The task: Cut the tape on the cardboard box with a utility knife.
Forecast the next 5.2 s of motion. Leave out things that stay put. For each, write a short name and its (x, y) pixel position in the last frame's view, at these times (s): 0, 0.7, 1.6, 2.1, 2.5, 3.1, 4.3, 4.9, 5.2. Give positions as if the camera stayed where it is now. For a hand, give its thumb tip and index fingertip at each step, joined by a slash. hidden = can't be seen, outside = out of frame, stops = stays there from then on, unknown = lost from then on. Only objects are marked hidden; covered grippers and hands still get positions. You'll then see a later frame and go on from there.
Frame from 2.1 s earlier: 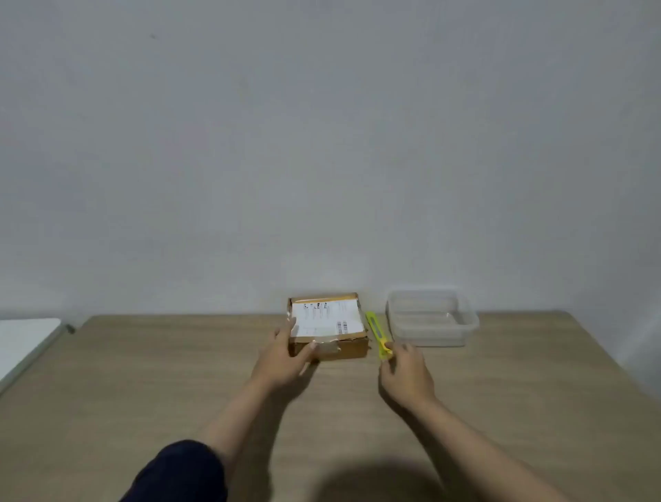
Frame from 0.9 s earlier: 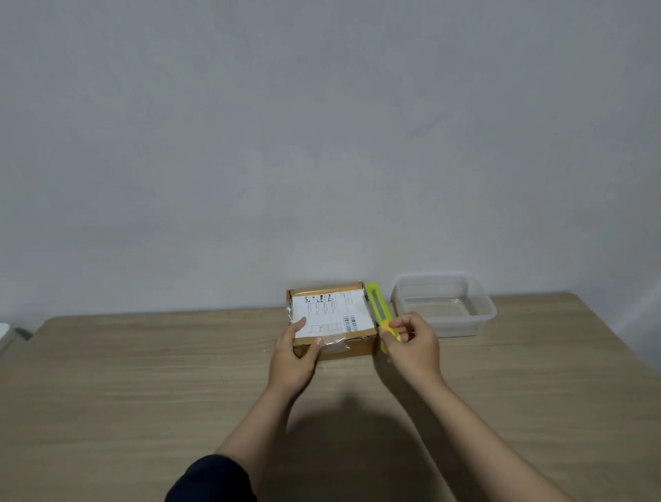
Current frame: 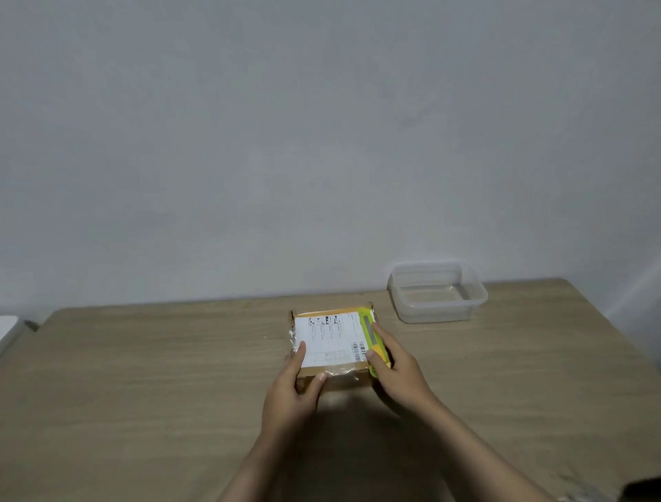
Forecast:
cardboard box with white label: (333, 344) (380, 418) (369, 416) (367, 416) (368, 417) (365, 415) (373, 421) (394, 444) (411, 447)
yellow-green utility knife: (374, 340) (456, 404) (443, 409) (441, 416) (440, 411) (438, 407) (474, 446) (485, 444) (484, 436)
left hand: (322, 376)/(303, 341) (370, 453)/(331, 401) (378, 436)/(332, 385) (376, 436)/(331, 385) (378, 437)/(331, 385) (378, 434)/(328, 385) (377, 427)/(327, 394) outside/(346, 411) outside/(380, 430)
right hand: (369, 352)/(372, 322) (468, 432)/(449, 390) (451, 418)/(440, 396) (451, 426)/(436, 397) (446, 414)/(434, 389) (449, 417)/(431, 391) (480, 459)/(465, 427) (489, 457)/(476, 426) (490, 448)/(479, 419)

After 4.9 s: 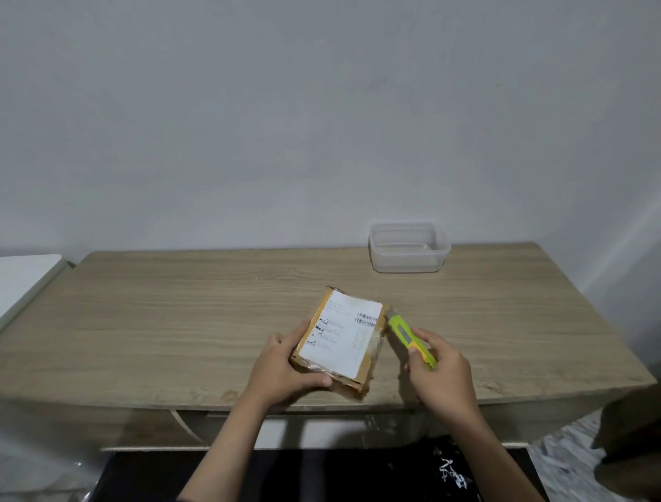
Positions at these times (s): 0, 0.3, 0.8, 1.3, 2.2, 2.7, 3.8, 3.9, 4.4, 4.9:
cardboard box with white label: (341, 338) (354, 341) (354, 341) (353, 340) (377, 340) (389, 345) stops
yellow-green utility knife: (412, 341) (416, 338) (417, 342) (417, 370) (456, 350) (458, 357) (445, 352) (445, 355) (441, 355) (443, 367)
left hand: (332, 387)/(309, 318) (356, 391)/(333, 330) (355, 389)/(329, 333) (355, 388)/(329, 332) (352, 366)/(336, 323) (367, 382)/(350, 344) (367, 380)/(350, 347) (367, 381)/(350, 347) (367, 381)/(349, 352) (366, 380)/(346, 352)
right hand: (413, 348)/(408, 329) (417, 346)/(414, 327) (420, 346)/(410, 329) (416, 371)/(404, 358) (457, 360)/(451, 339) (461, 365)/(458, 342) (453, 365)/(445, 350) (453, 367)/(445, 349) (450, 370)/(442, 345) (455, 386)/(446, 369)

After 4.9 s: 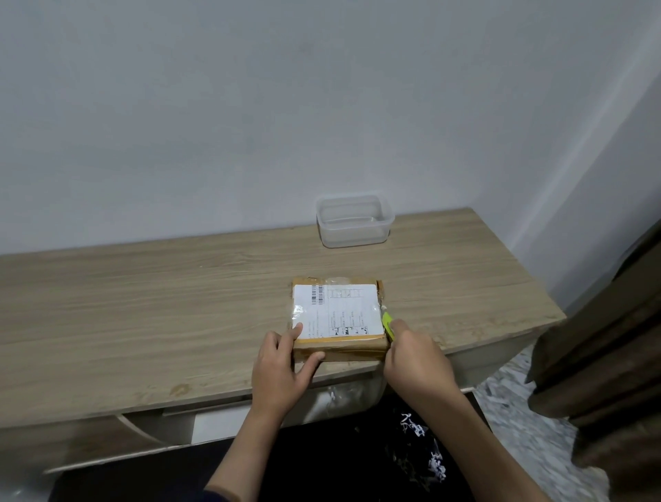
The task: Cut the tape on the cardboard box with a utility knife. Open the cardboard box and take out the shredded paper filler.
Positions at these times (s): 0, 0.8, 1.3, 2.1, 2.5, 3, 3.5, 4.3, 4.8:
cardboard box with white label: (338, 318) (339, 318) (332, 314) (301, 307) (294, 304) (263, 290) (257, 289) stops
yellow-green utility knife: (389, 328) (402, 347) (415, 352) (405, 329) (378, 324) (345, 291) (314, 249) (301, 235) (297, 236)
left hand: (320, 352)/(299, 328) (321, 354)/(302, 329) (299, 337)/(283, 310) (277, 352)/(267, 326) (341, 336)/(298, 315) (238, 337)/(227, 304) (222, 337)/(208, 299) (246, 322)/(208, 300) (238, 318)/(204, 300)
right hand: (401, 344)/(393, 329) (412, 356)/(399, 342) (414, 351)/(407, 343) (418, 339)/(403, 314) (388, 336)/(372, 312) (361, 304)/(349, 284) (310, 257)/(311, 248) (304, 253)/(302, 243) (282, 308)/(285, 275)

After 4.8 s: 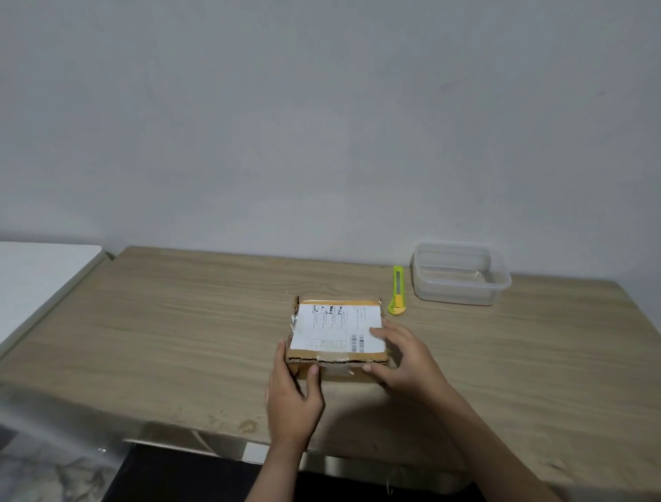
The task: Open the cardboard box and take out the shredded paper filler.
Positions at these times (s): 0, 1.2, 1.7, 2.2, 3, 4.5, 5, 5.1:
cardboard box with white label: (338, 336) (336, 374) (334, 373) (335, 379) stops
bunch of white shredded paper: hidden (330, 370) (330, 370) (339, 367) (336, 370) (336, 370) (335, 355) (335, 348)
left hand: (317, 367)/(287, 337) (309, 407)/(282, 374) (311, 403)/(282, 373) (333, 378)/(325, 326) (322, 404)/(329, 339) (335, 396)/(338, 347) (319, 391)/(328, 331) (317, 388)/(328, 325)
right hand: (364, 367)/(372, 328) (371, 299)/(388, 289) (379, 328)/(384, 317) (339, 392)/(358, 329) (337, 403)/(344, 334) (343, 402)/(348, 347) (341, 392)/(347, 325) (340, 384)/(347, 317)

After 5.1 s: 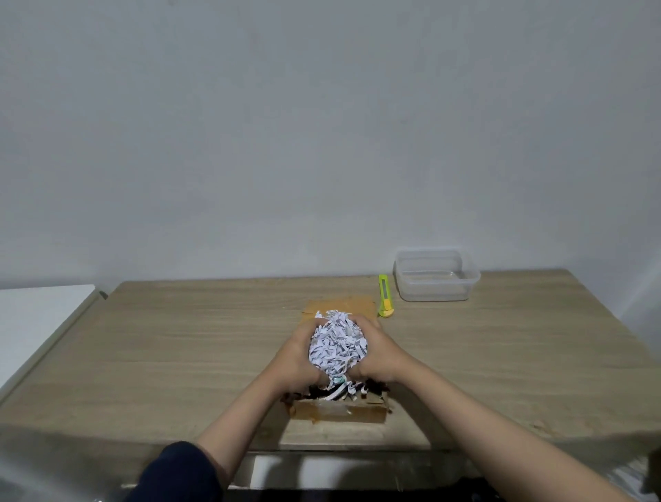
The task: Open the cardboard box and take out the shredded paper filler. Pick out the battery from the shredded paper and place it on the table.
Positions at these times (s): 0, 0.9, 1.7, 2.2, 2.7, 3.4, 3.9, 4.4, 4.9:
cardboard box with white label: (338, 383) (395, 371) (427, 351) (401, 345) (401, 345) (401, 345) (401, 345) (406, 352) (396, 361)
bunch of white shredded paper: (338, 345) (489, 322) (427, 257) (477, 288) (553, 328) (556, 328) (551, 333) (552, 344) (552, 344)
left hand: (326, 383)/(328, 327) (462, 358)/(467, 297) (400, 293)/(404, 229) (446, 320)/(451, 259) (532, 357)/(530, 309) (537, 371)/(524, 302) (499, 323)/(508, 326) (429, 369)/(376, 329) (404, 383)/(352, 331)
right hand: (346, 377)/(344, 319) (478, 357)/(473, 301) (420, 290)/(418, 232) (470, 320)/(468, 266) (550, 366)/(540, 319) (552, 368)/(544, 311) (538, 318)/(522, 304) (443, 349)/(437, 329) (461, 360)/(456, 358)

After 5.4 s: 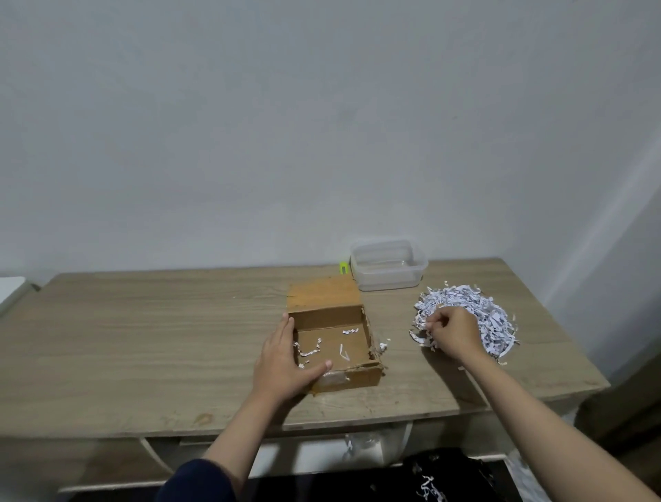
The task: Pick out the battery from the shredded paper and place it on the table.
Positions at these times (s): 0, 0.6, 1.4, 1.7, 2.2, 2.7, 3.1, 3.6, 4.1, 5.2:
cardboard box with white label: (334, 346) (309, 342) (282, 346) stops
bunch of white shredded paper: (466, 321) (466, 321) (466, 321) (471, 316) (481, 319) (482, 316) (472, 319) stops
green battery in card pack: hidden hidden hidden hidden hidden hidden (470, 342) (474, 320) (516, 286) (505, 283)
left hand: (332, 363)/(291, 316) (302, 356)/(271, 314) (368, 327)/(357, 299) (472, 324)/(462, 298) (432, 349)/(425, 342) (470, 346)/(462, 328) (446, 356)/(436, 343) (452, 368)/(439, 336) (455, 368)/(443, 337) (456, 357)/(434, 329)
right hand: (432, 328)/(426, 329) (428, 344)/(418, 340) (460, 329)/(454, 320) (488, 319)/(477, 304) (499, 341)/(493, 339) (477, 334)/(469, 333) (489, 338)/(482, 332) (500, 315)/(495, 308) (538, 288)/(537, 289) (482, 335)/(478, 325)

